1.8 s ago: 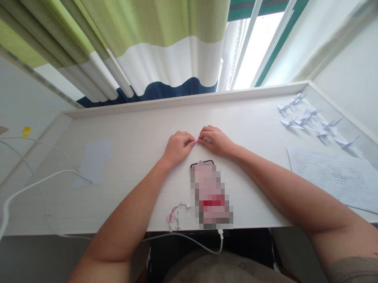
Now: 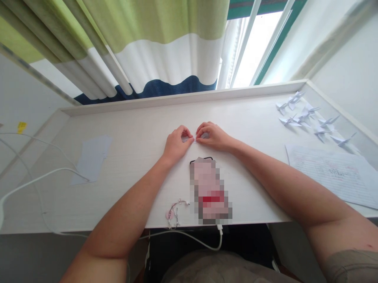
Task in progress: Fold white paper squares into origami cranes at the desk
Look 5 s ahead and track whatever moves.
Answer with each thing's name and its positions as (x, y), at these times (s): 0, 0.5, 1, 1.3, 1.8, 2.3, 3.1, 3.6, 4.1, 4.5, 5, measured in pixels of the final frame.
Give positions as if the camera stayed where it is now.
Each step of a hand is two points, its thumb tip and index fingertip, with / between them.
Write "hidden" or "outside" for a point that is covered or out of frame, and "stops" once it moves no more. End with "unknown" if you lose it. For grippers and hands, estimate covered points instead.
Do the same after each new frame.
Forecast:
left hand: (192, 139)/(191, 138) (192, 139)/(190, 136) (192, 139)/(190, 136) (192, 138)/(190, 136) (192, 139)/(191, 136) (190, 141)/(191, 139) (186, 139)/(189, 138) stops
right hand: (197, 139)/(197, 142) (199, 141)/(198, 143) (196, 139)/(200, 141) (196, 133)/(197, 135) (196, 139)/(196, 137) (196, 137)/(195, 138) (197, 141)/(192, 141) stops

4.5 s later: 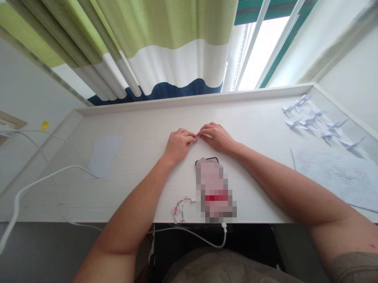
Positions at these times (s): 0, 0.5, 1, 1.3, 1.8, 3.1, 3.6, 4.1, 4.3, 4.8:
right hand: (200, 136)/(196, 139) (201, 137)/(197, 140) (208, 134)/(200, 140) (207, 136)/(197, 138) (204, 141)/(199, 143) (201, 139)/(201, 142) (202, 138)/(202, 141) (203, 137)/(203, 140) (203, 137)/(203, 140) (205, 133)/(204, 135)

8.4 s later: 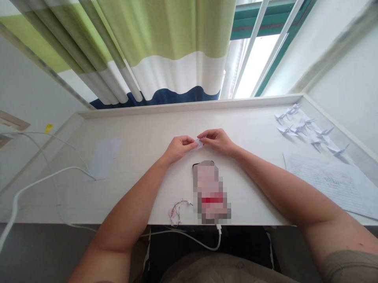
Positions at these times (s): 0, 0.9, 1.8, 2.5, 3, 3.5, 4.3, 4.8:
partly folded white origami paper: (198, 143) (198, 138) (197, 140) (200, 134) (196, 133) (198, 138) stops
left hand: (201, 144)/(196, 145) (200, 141)/(197, 145) (199, 141)/(196, 146) (198, 136)/(193, 132) (199, 136)/(196, 136) (199, 138)/(196, 140) stops

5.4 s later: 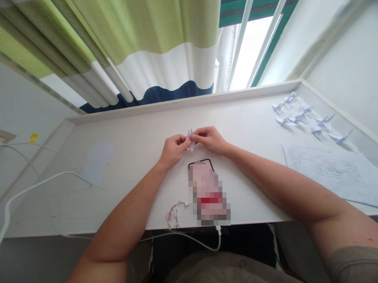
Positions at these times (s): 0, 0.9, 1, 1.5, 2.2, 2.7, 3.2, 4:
partly folded white origami paper: (191, 140) (189, 138) (190, 138) (190, 142) (191, 141) (191, 142) (190, 143) (187, 130)
left hand: (195, 140)/(190, 144) (193, 138)/(190, 142) (194, 138)/(190, 142) (192, 136)/(188, 140) (189, 135)/(184, 143) (186, 141)/(188, 140) (190, 138)/(188, 142) (184, 134)/(180, 130)
right hand: (188, 136)/(192, 142) (187, 142)/(194, 144) (188, 142)/(194, 145) (190, 144)/(195, 146) (187, 144)/(194, 148) (188, 145)/(193, 148) (188, 140)/(192, 147) (193, 131)/(194, 133)

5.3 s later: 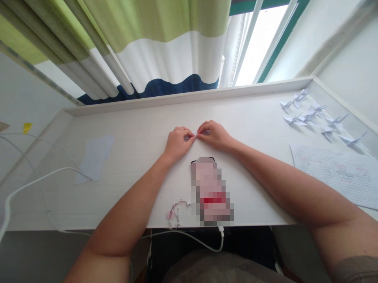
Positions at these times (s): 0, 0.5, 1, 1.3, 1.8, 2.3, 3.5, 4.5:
right hand: (198, 136)/(197, 139) (197, 135)/(197, 137) (198, 136)/(199, 139) (198, 136)/(198, 138) (198, 135)/(198, 134) (197, 134)/(196, 132) (195, 142)/(194, 142) (194, 143)/(193, 141)

